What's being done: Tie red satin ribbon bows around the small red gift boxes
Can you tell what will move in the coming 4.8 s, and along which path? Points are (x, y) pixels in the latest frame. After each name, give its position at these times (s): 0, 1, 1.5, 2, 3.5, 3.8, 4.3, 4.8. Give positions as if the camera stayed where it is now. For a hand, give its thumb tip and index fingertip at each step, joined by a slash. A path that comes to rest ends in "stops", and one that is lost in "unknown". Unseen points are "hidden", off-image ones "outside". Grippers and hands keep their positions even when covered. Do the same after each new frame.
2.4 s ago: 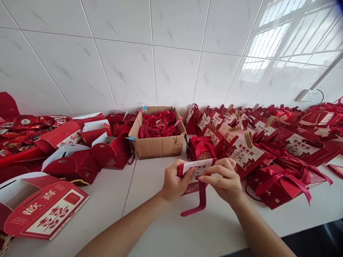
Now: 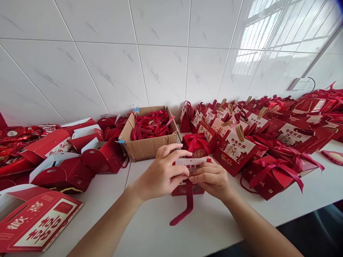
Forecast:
small red gift box with white illustrated flap: (189, 176) (190, 178) (191, 180) (192, 181) (193, 173) (192, 176) (197, 175) (197, 174)
dark red handle strap: (189, 205) (192, 181) (192, 171) (196, 169) (202, 165) (197, 185) (191, 184) (192, 186)
left hand: (183, 173)/(187, 178) (188, 164)/(186, 163) (185, 162)/(187, 166) (187, 166)/(188, 166) (180, 164)/(189, 173) (187, 182)/(200, 167) (189, 177)/(197, 175) (192, 179)/(198, 182)
right hand: (193, 178)/(190, 182) (200, 166)/(197, 170) (196, 167)/(194, 168) (197, 171)/(196, 172) (200, 180)/(209, 182) (199, 190)/(205, 190) (194, 193)/(200, 192) (196, 190)/(202, 190)

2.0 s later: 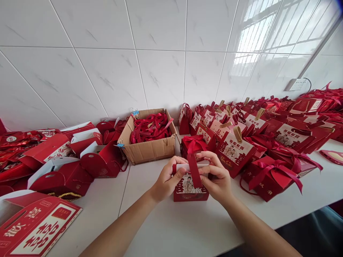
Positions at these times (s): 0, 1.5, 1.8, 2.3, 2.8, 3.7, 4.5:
small red gift box with white illustrated flap: (191, 183) (191, 176) (190, 179) (195, 178) (196, 177) (195, 174) (193, 179)
dark red handle strap: (195, 171) (201, 168) (195, 188) (190, 187) (190, 189) (190, 191) (191, 196)
left hand: (186, 168)/(187, 169) (179, 168)/(187, 176) (185, 185)/(198, 170) (188, 180)/(195, 178) (191, 182)/(196, 185) (185, 181)/(194, 185) (186, 184)/(194, 189)
right hand: (196, 174)/(195, 174) (199, 183)/(208, 184) (198, 193)/(203, 193) (193, 196)/(199, 195) (195, 193)/(200, 193) (194, 184)/(197, 179) (195, 188)/(195, 187)

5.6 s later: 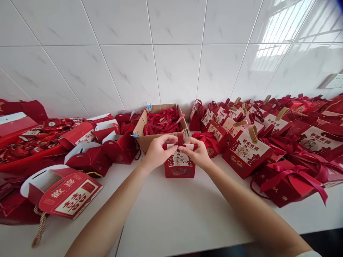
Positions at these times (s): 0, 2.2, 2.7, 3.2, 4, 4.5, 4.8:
small red gift box with white illustrated flap: (180, 161) (197, 121) (199, 120) (197, 120) stops
open red gift box with rope handle: (63, 191) (63, 191) (63, 191) (63, 191) (63, 191) (119, 181) (126, 178)
left hand: (178, 146)/(178, 140) (100, 133)/(80, 104) (96, 140)/(91, 118) (99, 124)/(93, 114) (61, 122)/(52, 112) (113, 162)/(105, 168) (116, 173)/(108, 172)
right hand: (179, 149)/(187, 150) (196, 122)/(203, 119) (197, 126)/(201, 126) (188, 115)/(190, 110) (160, 133)/(160, 129) (159, 130)/(161, 127) (163, 119)/(161, 120)

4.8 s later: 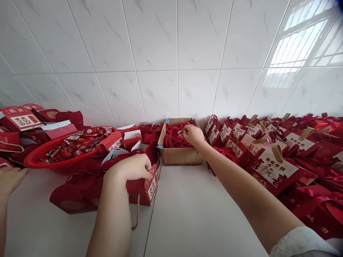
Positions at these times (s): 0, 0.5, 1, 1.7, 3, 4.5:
open red gift box with rope handle: (144, 186) (197, 195) (208, 191) (207, 190) (209, 187) (209, 188)
dark red handle strap: (181, 131) hidden hidden (207, 115) (264, 119) (259, 136)
left hand: (149, 178)/(143, 176) (197, 198)/(192, 201) (214, 197)/(213, 199) (214, 200)/(211, 200) (215, 199)/(214, 202) (221, 209)/(216, 204)
right hand: (185, 131)/(183, 132) (211, 129)/(210, 129) (197, 132)/(196, 130) (221, 113)/(218, 106) (310, 126)/(307, 113) (270, 120)/(279, 109)

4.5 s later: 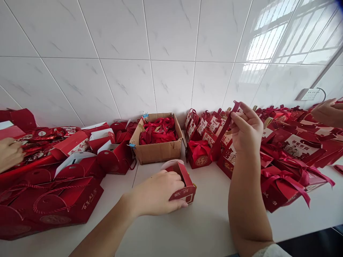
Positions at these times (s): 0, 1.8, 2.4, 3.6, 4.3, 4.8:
dark red handle strap: (224, 130) (172, 77) hidden hidden hidden hidden
red satin ribbon: hidden hidden hidden (202, 123) (190, 163) (185, 157)
left hand: (188, 206)/(183, 202) (189, 211)/(185, 201) (187, 212)/(185, 199) (186, 210)/(189, 195) (172, 137)/(179, 139) (186, 149)/(176, 163)
right hand: (232, 114)/(240, 103) (173, 135)/(172, 120) (163, 137)/(170, 145) (227, 115)/(225, 116) (200, 143)/(198, 150) (192, 152)/(189, 159)

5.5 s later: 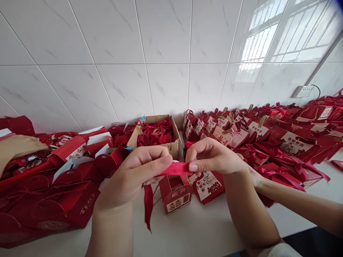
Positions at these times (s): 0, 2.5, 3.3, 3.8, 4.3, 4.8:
red satin ribbon: (174, 169) hidden hidden hidden (153, 202) (200, 201)
larger red gift box with white flap and gold handle: (208, 186) (216, 177) (236, 160) (234, 159) (223, 166) (223, 166)
right hand: (190, 170)/(194, 172) (209, 194)/(201, 185) (247, 163)/(256, 164) (242, 160)/(252, 164) (227, 152)/(215, 146) (217, 187)/(232, 213)

